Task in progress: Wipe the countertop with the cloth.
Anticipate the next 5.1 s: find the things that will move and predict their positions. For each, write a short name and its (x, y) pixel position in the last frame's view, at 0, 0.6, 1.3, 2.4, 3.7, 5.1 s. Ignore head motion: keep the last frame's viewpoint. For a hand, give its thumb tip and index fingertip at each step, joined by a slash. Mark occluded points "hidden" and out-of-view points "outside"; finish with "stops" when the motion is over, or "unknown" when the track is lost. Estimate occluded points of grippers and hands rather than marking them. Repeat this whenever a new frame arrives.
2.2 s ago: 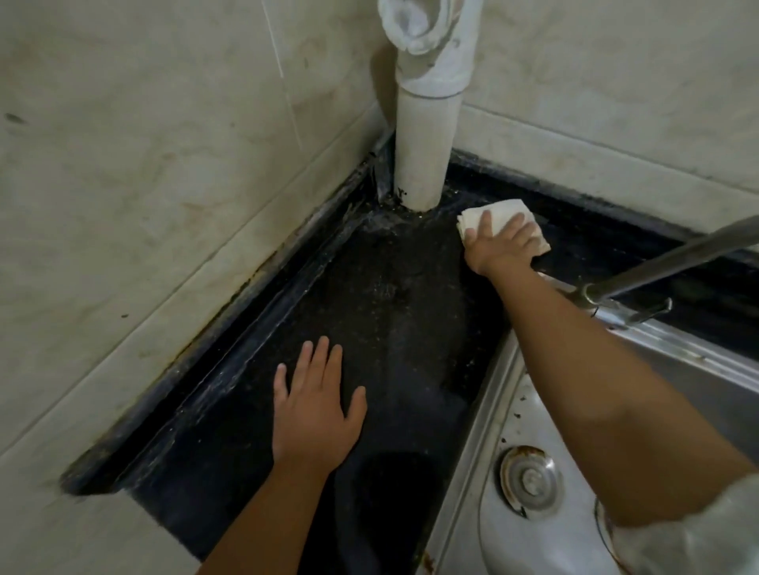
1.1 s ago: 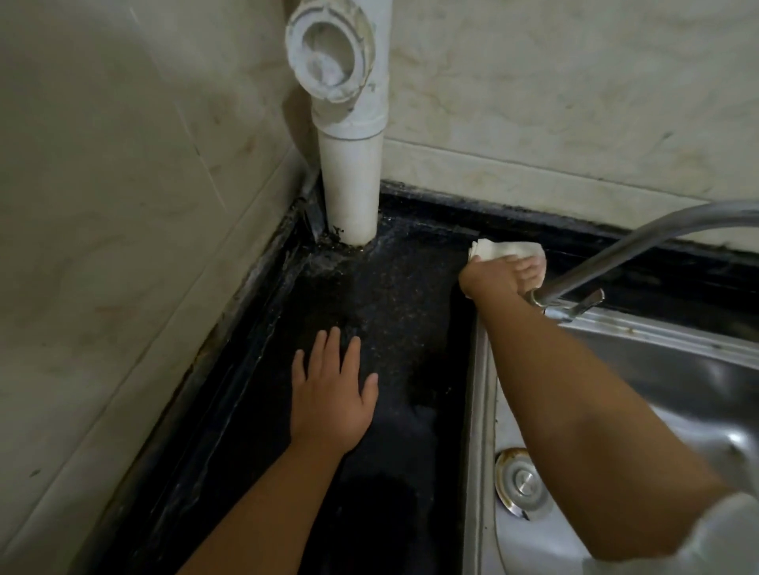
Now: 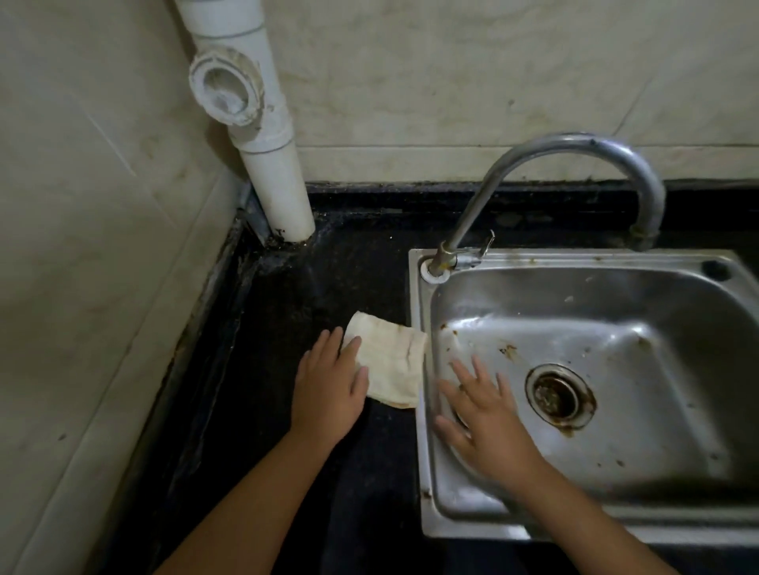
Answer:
pale yellow cloth: (387, 358) (389, 352) (653, 317) (644, 229) (716, 235) (673, 225)
left hand: (370, 360)/(355, 332) (393, 350)/(388, 341) (636, 303)/(618, 288) (667, 241)/(652, 226) (750, 253)/(738, 249) (700, 244)/(688, 225)
right hand: (432, 400)/(433, 388) (591, 478)/(594, 460) outside outside outside outside

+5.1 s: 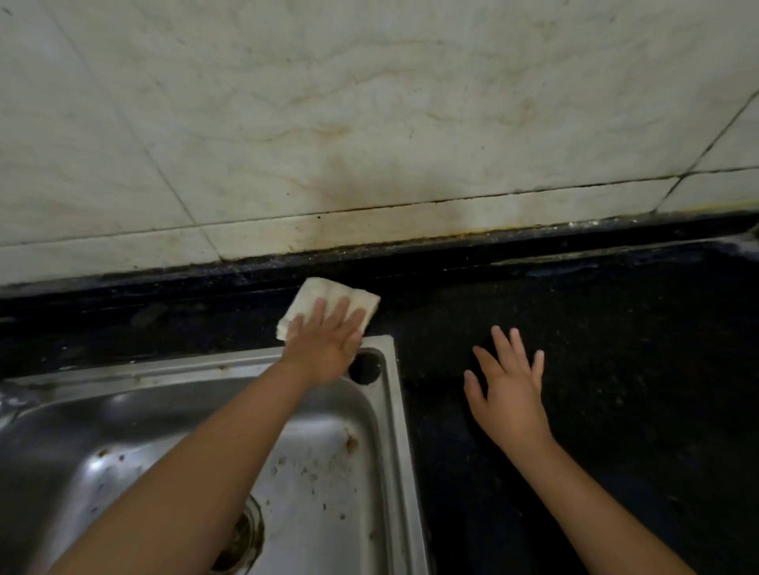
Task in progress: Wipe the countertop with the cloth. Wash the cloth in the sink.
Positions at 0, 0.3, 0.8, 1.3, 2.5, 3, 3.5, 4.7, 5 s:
pale yellow cloth: (328, 305) (457, 295) (385, 292) (197, 314) (247, 311) (169, 319) (216, 369) outside (83, 560)
left hand: (355, 328)/(360, 299) (489, 327)/(489, 297) (407, 312)/(406, 282) (233, 324)/(216, 298) (279, 328)/(271, 298) (200, 333)/(187, 308) (215, 379)/(218, 371) (10, 517)/(31, 520) outside/(1, 444)
right hand: (467, 368)/(474, 339) (537, 380)/(548, 345) (549, 397)/(556, 372) (323, 341)/(330, 300) (312, 351)/(347, 352) unknown

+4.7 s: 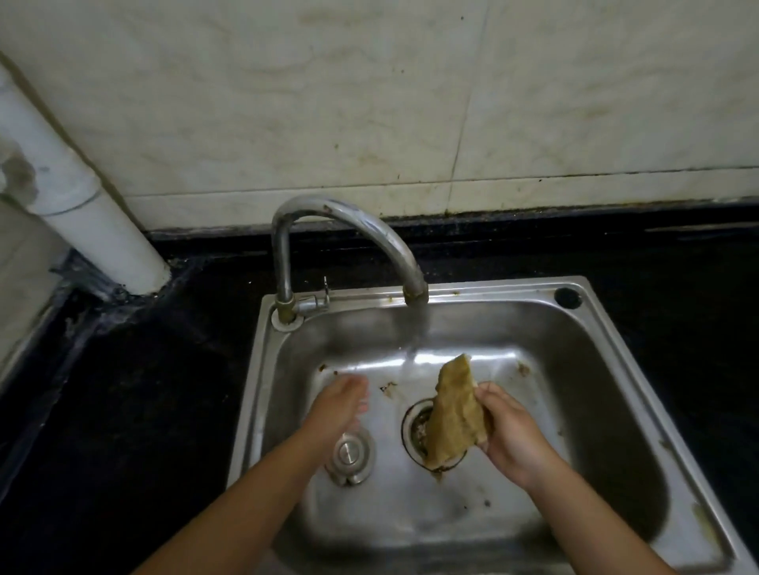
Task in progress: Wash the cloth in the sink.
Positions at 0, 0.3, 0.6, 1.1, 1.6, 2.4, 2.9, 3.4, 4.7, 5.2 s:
pale yellow cloth: (453, 413) (432, 400) (425, 387) (424, 371) (413, 363) (413, 366) (414, 363) (420, 366) (422, 386) (429, 385)
left hand: (363, 375)/(371, 380) (357, 323)/(364, 321) (341, 303)/(337, 279) (326, 288)/(325, 264) (329, 297)/(329, 279) (334, 317)/(331, 287) (351, 349)/(348, 355) (402, 344)/(419, 342) (399, 353)/(411, 357) (412, 338)/(441, 345)
right hand: (473, 390)/(469, 400) (462, 372)/(458, 352) (441, 367)/(435, 344) (424, 376)/(437, 333) (412, 370)/(428, 326) (406, 381)/(420, 334) (416, 367)/(421, 330) (428, 352)/(442, 342) (447, 346)/(444, 372) (439, 337)/(430, 359)

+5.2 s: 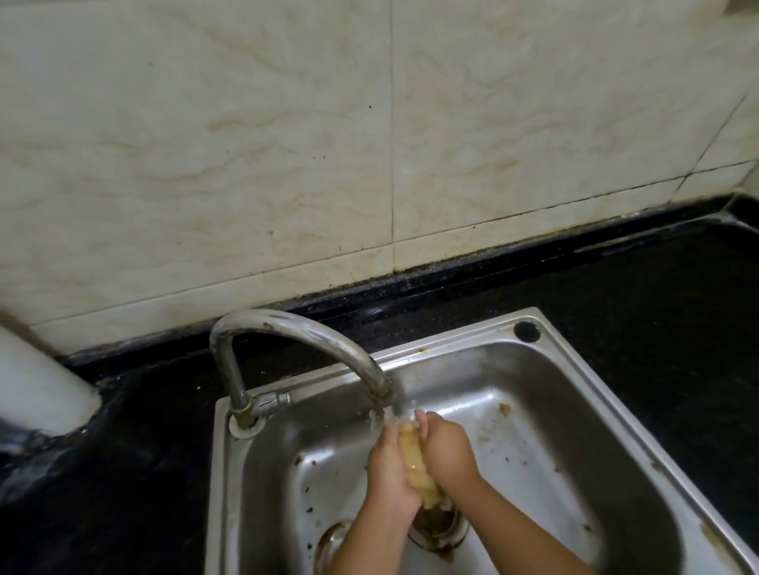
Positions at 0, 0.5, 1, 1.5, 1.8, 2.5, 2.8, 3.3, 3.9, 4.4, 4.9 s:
pale yellow cloth: (415, 462) (404, 468) (408, 474) (410, 473) (407, 463) (395, 440) (386, 442) (387, 466) (415, 468) (390, 464) (392, 465)
left hand: (387, 413)/(418, 415) (375, 425)/(390, 432) (366, 419)/(393, 433) (364, 418)/(403, 433) (395, 459)/(393, 450) (371, 413)/(370, 412) (367, 407)/(387, 413) (359, 411)/(379, 427) (381, 453)/(393, 440) (375, 433)/(387, 434) (374, 413)/(395, 426)
right hand: (414, 405)/(410, 431) (406, 415)/(419, 442) (411, 408)/(418, 449) (420, 402)/(426, 438) (417, 415)/(410, 418) (420, 413)/(413, 426) (384, 430)/(379, 458) (386, 421)/(390, 459) (417, 384)/(413, 423) (407, 452)/(406, 462) (385, 437)/(392, 469)

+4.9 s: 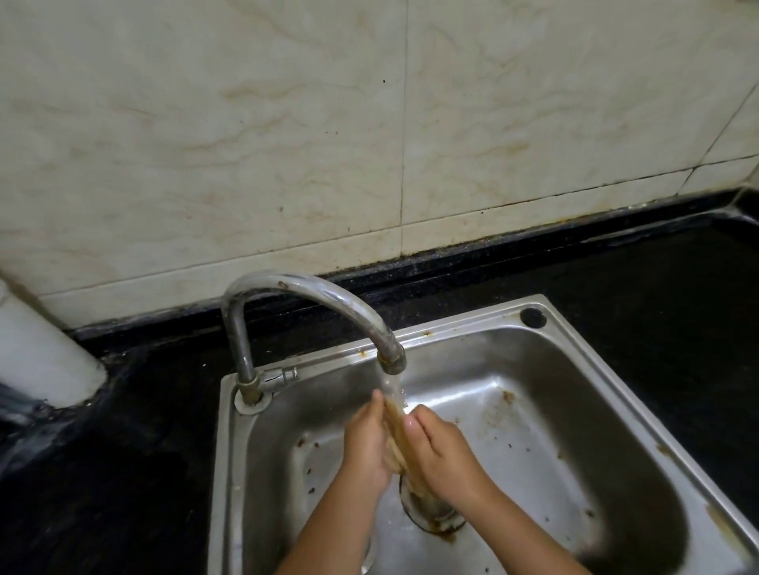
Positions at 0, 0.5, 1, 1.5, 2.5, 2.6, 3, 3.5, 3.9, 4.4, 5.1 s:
pale yellow cloth: (400, 439) (418, 474) (417, 483) (414, 437) (427, 444) (417, 452) (397, 444) (400, 453) (409, 461) (402, 450) (394, 435)
left hand: (381, 390)/(402, 402) (381, 398)/(406, 406) (386, 395)/(405, 399) (377, 416)/(395, 415) (392, 386)/(421, 396) (385, 392)/(411, 404) (360, 387)/(380, 395) (369, 393)/(387, 405) (381, 406)/(389, 403) (369, 405)/(373, 396) (374, 399)/(394, 403)
right hand: (394, 409)/(401, 440) (385, 388)/(373, 417) (393, 391)/(376, 421) (406, 398)/(415, 396) (409, 371)/(411, 413) (402, 376)/(400, 415) (384, 389)/(406, 434) (392, 396)/(400, 426) (404, 386)/(402, 426) (389, 398)/(380, 431) (398, 411)/(396, 423)

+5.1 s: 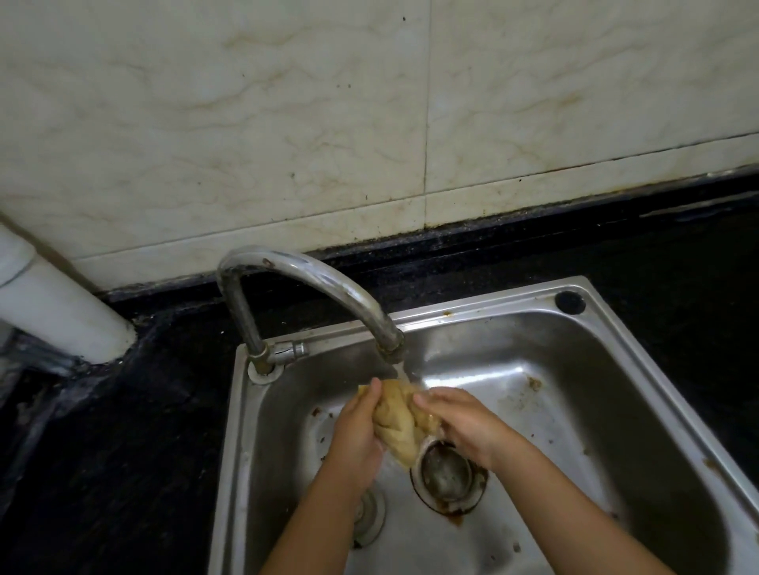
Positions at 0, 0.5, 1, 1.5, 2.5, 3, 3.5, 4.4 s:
pale yellow cloth: (400, 418) (416, 422) (419, 425) (416, 419) (428, 438) (399, 426) (383, 394) (441, 413)
metal faucet handle: (299, 350) (299, 350) (299, 350) (299, 350) (299, 350) (299, 350) (300, 342) (299, 334)
left hand: (382, 380)/(403, 386) (398, 372)/(422, 382) (396, 377)/(424, 382) (389, 373)/(416, 382) (403, 384)/(417, 383) (353, 387)/(368, 389) (303, 342)/(297, 331) (406, 401)/(418, 400)
right hand: (406, 394)/(403, 407) (422, 358)/(412, 378) (419, 349)/(413, 372) (426, 358)/(411, 385) (413, 372)/(421, 373) (404, 361)/(404, 373) (390, 383)/(389, 361) (439, 404)/(442, 377)

